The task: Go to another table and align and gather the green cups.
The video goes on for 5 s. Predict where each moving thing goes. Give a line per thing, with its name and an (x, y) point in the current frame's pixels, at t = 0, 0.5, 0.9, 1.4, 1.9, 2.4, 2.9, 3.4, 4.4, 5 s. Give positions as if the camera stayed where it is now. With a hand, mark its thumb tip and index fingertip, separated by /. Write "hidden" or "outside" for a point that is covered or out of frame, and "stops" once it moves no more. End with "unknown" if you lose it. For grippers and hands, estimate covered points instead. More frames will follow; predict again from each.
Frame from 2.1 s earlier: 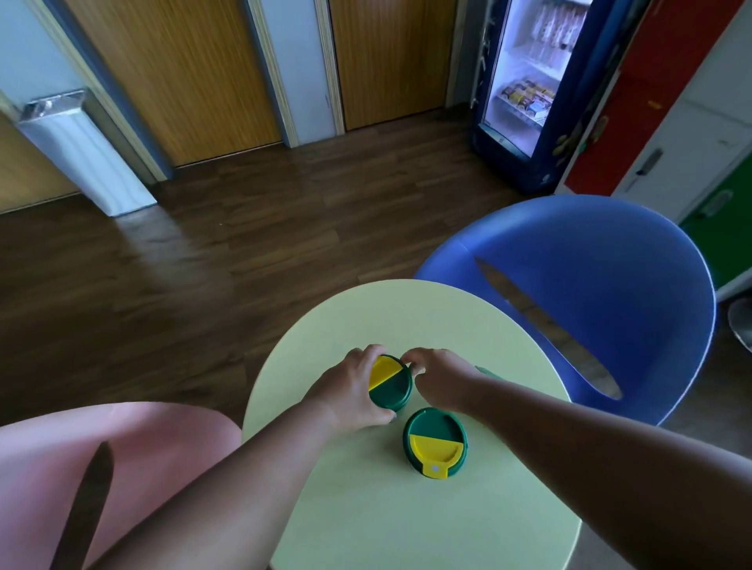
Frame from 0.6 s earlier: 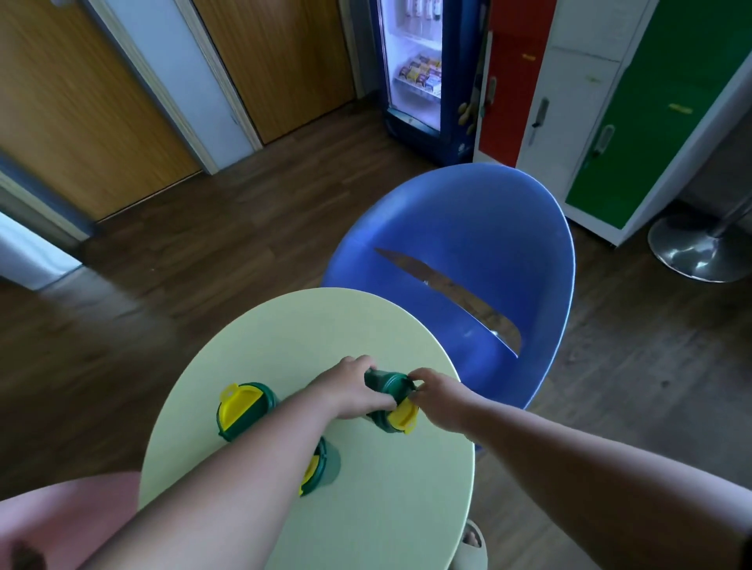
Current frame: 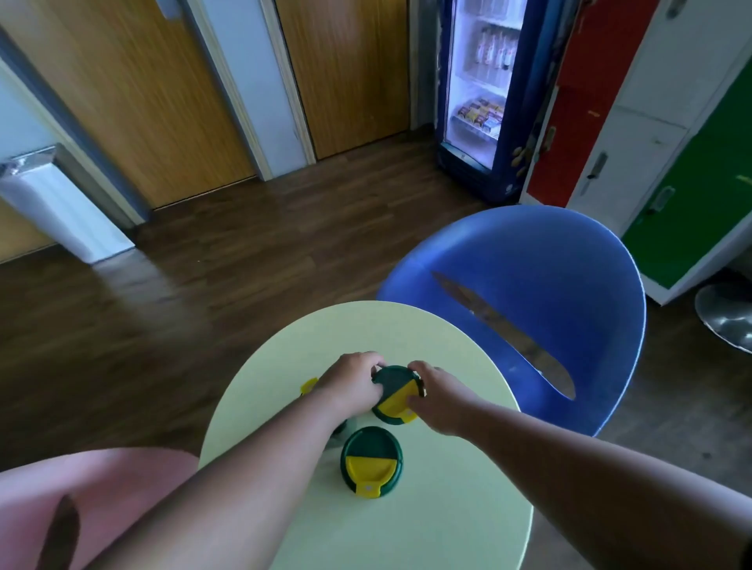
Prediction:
green cup with yellow lid flap: (397, 395) (394, 385) (391, 384) (381, 391) (380, 392) (380, 393) (380, 391) stops
left hand: (386, 383)/(387, 365) (351, 389)/(351, 365) (318, 444)/(347, 382) (336, 426)/(342, 373) (339, 427)/(333, 369) (333, 428)/(333, 368) (336, 429)/(334, 371) (340, 431)/(333, 370) (373, 493)/(367, 433) (380, 487)/(363, 427)
right hand: (414, 395)/(409, 376) (411, 381)/(413, 378) (373, 397)/(405, 358) (391, 419)/(374, 357) (379, 414)/(375, 358) (377, 418)/(380, 356) (381, 418)/(378, 353) (385, 417)/(380, 351) (395, 402)/(392, 360) (397, 401)/(392, 359)

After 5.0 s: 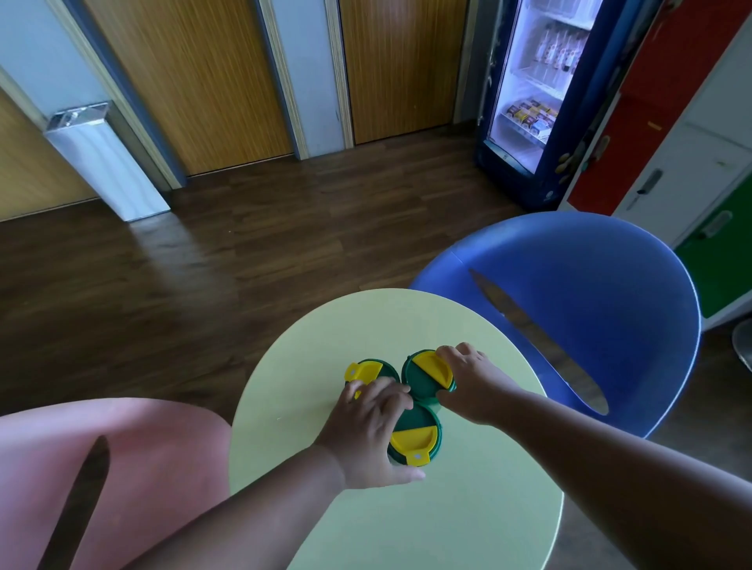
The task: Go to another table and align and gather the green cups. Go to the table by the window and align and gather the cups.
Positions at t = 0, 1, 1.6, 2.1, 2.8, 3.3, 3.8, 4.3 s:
left hand: (419, 470)/(406, 410) (371, 410)/(375, 354) (410, 469)/(408, 397) (420, 476)/(408, 401) (371, 394)/(365, 352) (379, 362)/(376, 344) (476, 358)/(473, 341) outside
right hand: (440, 390)/(437, 349) (431, 390)/(431, 338) (443, 399)/(443, 352) (439, 395)/(437, 348) (443, 386)/(438, 346) (469, 372)/(466, 340) (584, 412)/(576, 399) outside

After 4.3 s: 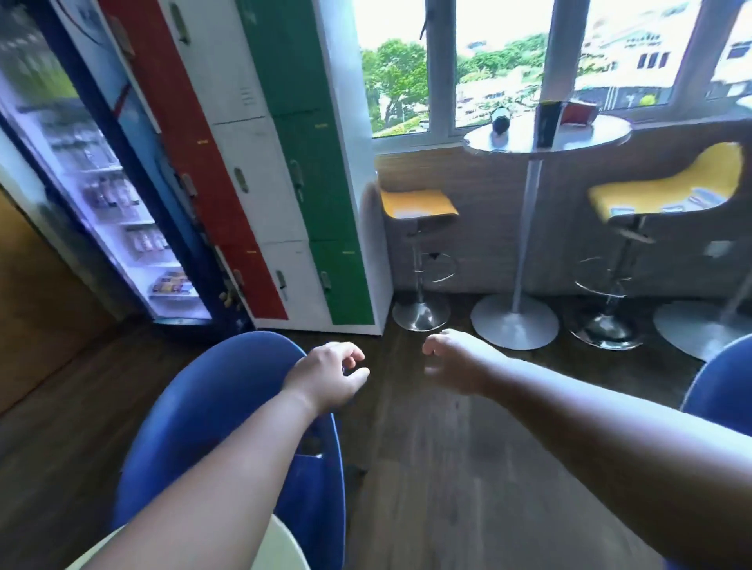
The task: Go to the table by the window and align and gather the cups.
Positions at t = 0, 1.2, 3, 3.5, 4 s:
dark green OKK cup with yellow flap: (546, 125) (546, 125) (545, 119) (543, 109) (543, 113)
left hand: (367, 372)/(364, 365) (477, 182)/(475, 183) (540, 115)/(544, 102) (540, 102)/(541, 90) (540, 104)/(540, 96)
right hand: (425, 372)/(429, 360) (514, 185)/(518, 182) (551, 104)/(551, 108) (548, 97)/(546, 99) (549, 96)/(546, 102)

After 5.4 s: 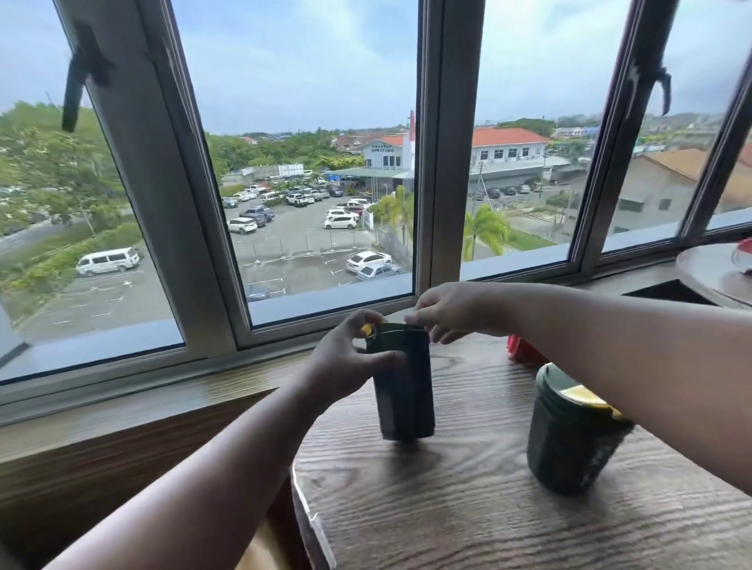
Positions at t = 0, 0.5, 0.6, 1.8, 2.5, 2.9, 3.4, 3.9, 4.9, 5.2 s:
dark green OKK cup with yellow flap: (402, 381) (414, 419) (411, 418) (457, 385) (524, 385) (524, 385) (524, 385) (524, 385) (524, 385) (494, 380)
red cup with white lid flap: (525, 349) (525, 349) (525, 349) (525, 349) (525, 349) (542, 347) (574, 340) (595, 356) (519, 350) (521, 350)
left hand: (408, 361)/(391, 330) (416, 435)/(410, 369) (413, 431)/(408, 369) (446, 389)/(436, 341) (541, 332)/(519, 304) (540, 332)/(519, 322) (573, 327)/(568, 292) (629, 351)/(599, 300) (544, 349)/(500, 291) (477, 381)/(446, 308)
right hand: (402, 316)/(414, 329) (421, 394)/(413, 362) (419, 393)/(411, 361) (465, 368)/(445, 330) (567, 327)/(548, 307) (556, 333)/(543, 324) (611, 328)/(579, 289) (631, 342)/(592, 312) (553, 342)/(517, 310) (543, 354)/(499, 307)

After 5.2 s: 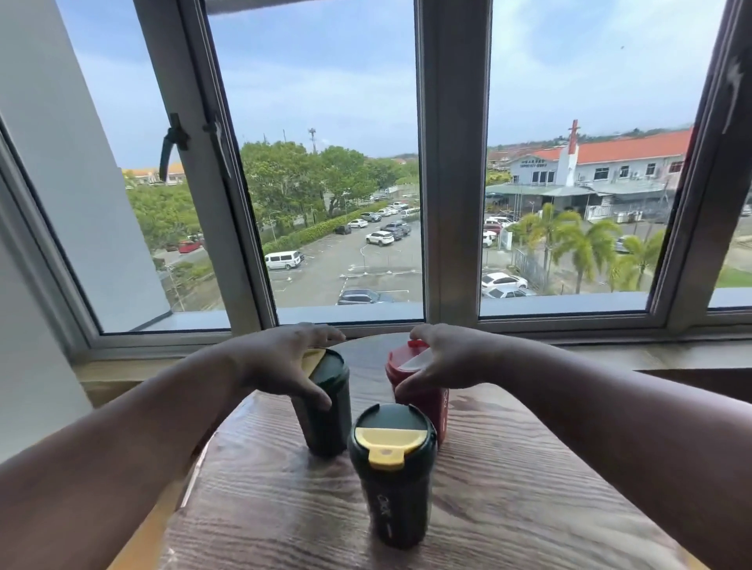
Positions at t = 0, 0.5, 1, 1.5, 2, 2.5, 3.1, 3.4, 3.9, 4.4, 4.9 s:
dark green OKK cup with yellow flap: (395, 474) (395, 474) (395, 474) (395, 474) (398, 473) (392, 446) stops
dark green OKK cup with yellow flap: (322, 402) (339, 393) (342, 398) (353, 396) (347, 374) (347, 374) (349, 393) (351, 391) stops
left hand: (330, 403)/(347, 334) (354, 396)/(371, 335) (357, 404)/(377, 341) (358, 405)/(374, 341) (401, 505)/(421, 386) (397, 471)/(396, 357) (355, 390)/(353, 337) (354, 390)/(354, 333) (348, 403)/(359, 340) (347, 404)/(361, 344) (350, 403)/(365, 342)
right hand: (393, 394)/(406, 342) (402, 389)/(404, 342) (390, 394)/(406, 342) (403, 399)/(395, 336) (405, 395)/(401, 332) (404, 371)/(406, 341) (410, 379)/(421, 337) (415, 380)/(419, 334) (423, 396)/(414, 335) (430, 397)/(414, 337) (433, 395)/(416, 334)

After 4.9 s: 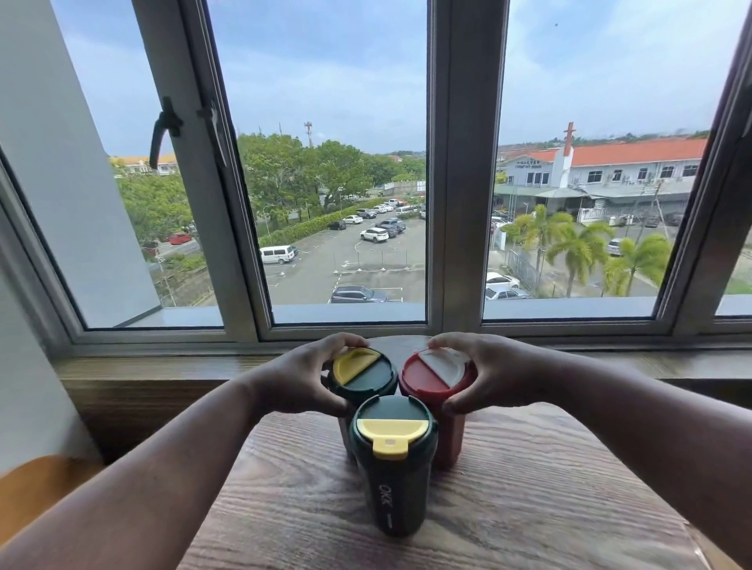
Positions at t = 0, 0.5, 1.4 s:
dark green OKK cup with yellow flap: (358, 397) (358, 397) (362, 370)
left hand: (354, 414)/(370, 348) (359, 413)/(369, 348) (398, 486)/(414, 390)
right hand: (444, 408)/(425, 341) (445, 413)/(425, 341) (447, 427)/(429, 342)

